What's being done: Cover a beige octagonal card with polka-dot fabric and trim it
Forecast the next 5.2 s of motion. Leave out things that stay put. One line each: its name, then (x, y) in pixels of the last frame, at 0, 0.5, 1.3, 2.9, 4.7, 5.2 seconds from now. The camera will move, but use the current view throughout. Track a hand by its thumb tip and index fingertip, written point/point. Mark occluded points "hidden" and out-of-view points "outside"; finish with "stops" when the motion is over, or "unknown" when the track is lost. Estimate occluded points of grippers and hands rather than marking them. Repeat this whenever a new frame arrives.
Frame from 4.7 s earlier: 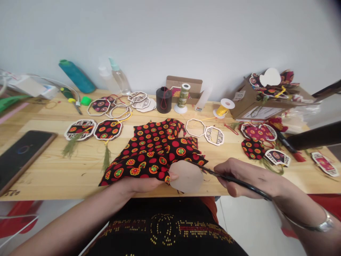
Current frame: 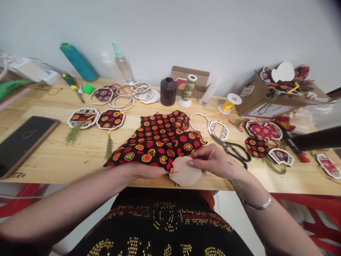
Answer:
beige octagonal card: (186, 171) (187, 163) (193, 140) (185, 152) (181, 149) (180, 148)
black and red polka-dot fabric: (159, 141) (163, 131) (171, 121) (174, 124) (176, 122) (175, 120)
right hand: (187, 164)/(186, 168) (192, 153)/(187, 152) (202, 132)/(198, 132) (201, 140)/(197, 134) (197, 177)/(189, 169) (238, 156)/(234, 150)

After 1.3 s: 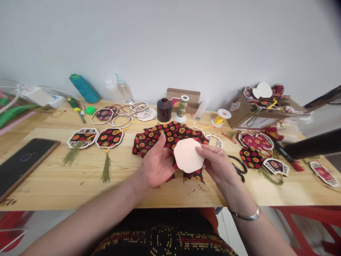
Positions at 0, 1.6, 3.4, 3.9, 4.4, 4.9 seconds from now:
beige octagonal card: (189, 155) (181, 167) (178, 165) (176, 164) (176, 166) (176, 168)
black scissors: (236, 164) (236, 164) (236, 164) (225, 160) (239, 171) (227, 174)
left hand: (167, 129)/(184, 141) (189, 168)/(187, 162) (185, 167)/(182, 165) (182, 165)/(181, 162) (181, 168)/(181, 163) (180, 169)/(180, 165)
right hand: (197, 147)/(193, 147) (196, 154)/(193, 148) (196, 193)/(188, 185) (235, 168)/(231, 162) (231, 181)/(231, 170) (225, 181)/(216, 189)

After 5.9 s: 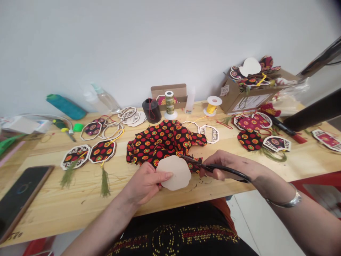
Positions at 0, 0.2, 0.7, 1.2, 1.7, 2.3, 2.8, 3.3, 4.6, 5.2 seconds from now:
beige octagonal card: (174, 173) (174, 173) (174, 173) (174, 172) (174, 174) (178, 178) (176, 181) stops
black and red polka-dot fabric: (164, 141) (163, 141) (163, 141) (163, 140) (161, 143) (161, 145) (160, 148) stops
black scissors: (213, 168) (212, 167) (211, 168) (209, 169) (211, 170) (210, 173) (213, 171) (212, 170) (206, 171) (204, 169)
left hand: (177, 174)/(178, 169) (178, 174)/(178, 169) (178, 174)/(179, 169) (178, 174)/(179, 168) (178, 175)/(170, 182) (178, 181)/(174, 188) (181, 186)/(167, 196) (179, 184)/(155, 193) stops
right hand: (214, 176)/(206, 181) (212, 175)/(206, 181) (207, 177)/(208, 181) (206, 181)/(208, 182) (209, 179)/(209, 183) (211, 184)/(214, 185) (211, 186)/(217, 186) (210, 184)/(220, 182) (208, 187)/(219, 179) (205, 185)/(217, 180)

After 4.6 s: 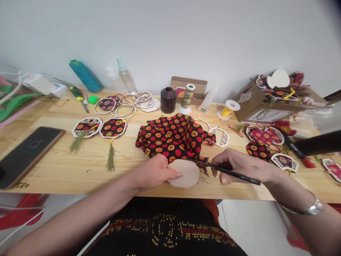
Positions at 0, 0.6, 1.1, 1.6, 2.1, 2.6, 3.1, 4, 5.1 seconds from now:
beige octagonal card: (183, 173) (183, 174) (183, 175) (183, 176) (183, 176) (184, 178) (185, 181) (180, 176) (179, 176)
black scissors: (220, 169) (216, 167) (215, 169) (213, 168) (213, 168) (212, 168) (213, 167) (238, 169) (234, 159)
right hand: (217, 185)/(226, 180) (212, 183)/(223, 181) (212, 187)/(226, 177) (209, 183)/(222, 182) (209, 187)/(224, 175) (208, 185)/(223, 177) (209, 183)/(227, 174) (233, 183)/(243, 174) (178, 172)/(185, 174)

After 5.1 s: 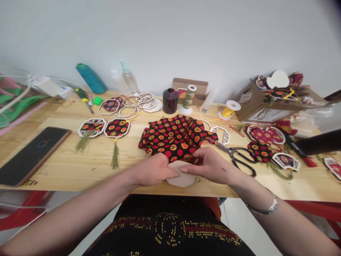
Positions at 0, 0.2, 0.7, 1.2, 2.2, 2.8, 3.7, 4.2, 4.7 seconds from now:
beige octagonal card: (181, 174) (179, 173) (179, 161) (187, 134) (182, 160) (180, 163) (179, 163) (173, 152) (175, 158)
black and red polka-dot fabric: (175, 137) (175, 136) (177, 132) (199, 108) (187, 128) (187, 128) (188, 128) (186, 124) (182, 127)
left hand: (178, 174)/(162, 176) (177, 172)/(159, 173) (179, 160)/(165, 155) (186, 139)/(173, 124) (173, 140)/(181, 146) (187, 165)/(185, 149) (185, 167)/(183, 152) (178, 156)/(179, 141) (181, 163)/(180, 148)
right hand: (180, 169)/(188, 172) (179, 168)/(181, 169) (184, 151)/(182, 158) (195, 127)/(192, 126) (188, 153)/(186, 153) (186, 155)/(184, 155) (186, 152)/(183, 156) (208, 125)/(202, 127) (245, 159)/(239, 148)

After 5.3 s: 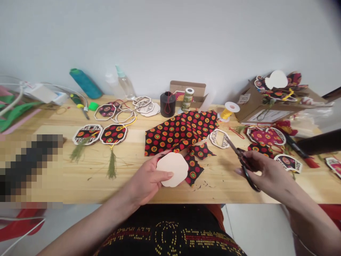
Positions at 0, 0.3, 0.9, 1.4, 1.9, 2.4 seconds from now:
beige octagonal card: (172, 169) (170, 171) (168, 173) (165, 172) (162, 167) (163, 167)
black scissors: (242, 161) (224, 175) (204, 163) (204, 163) (203, 159) (199, 155)
left hand: (177, 174)/(171, 152) (175, 175)/(168, 152) (172, 176)/(167, 152) (171, 176)/(172, 161) (167, 172)/(166, 154) (167, 171)/(162, 149)
right hand: (237, 167)/(238, 162) (221, 183)/(215, 180) (202, 169)/(200, 179) (197, 170)/(198, 176) (197, 165)/(197, 169) (195, 160)/(193, 168)

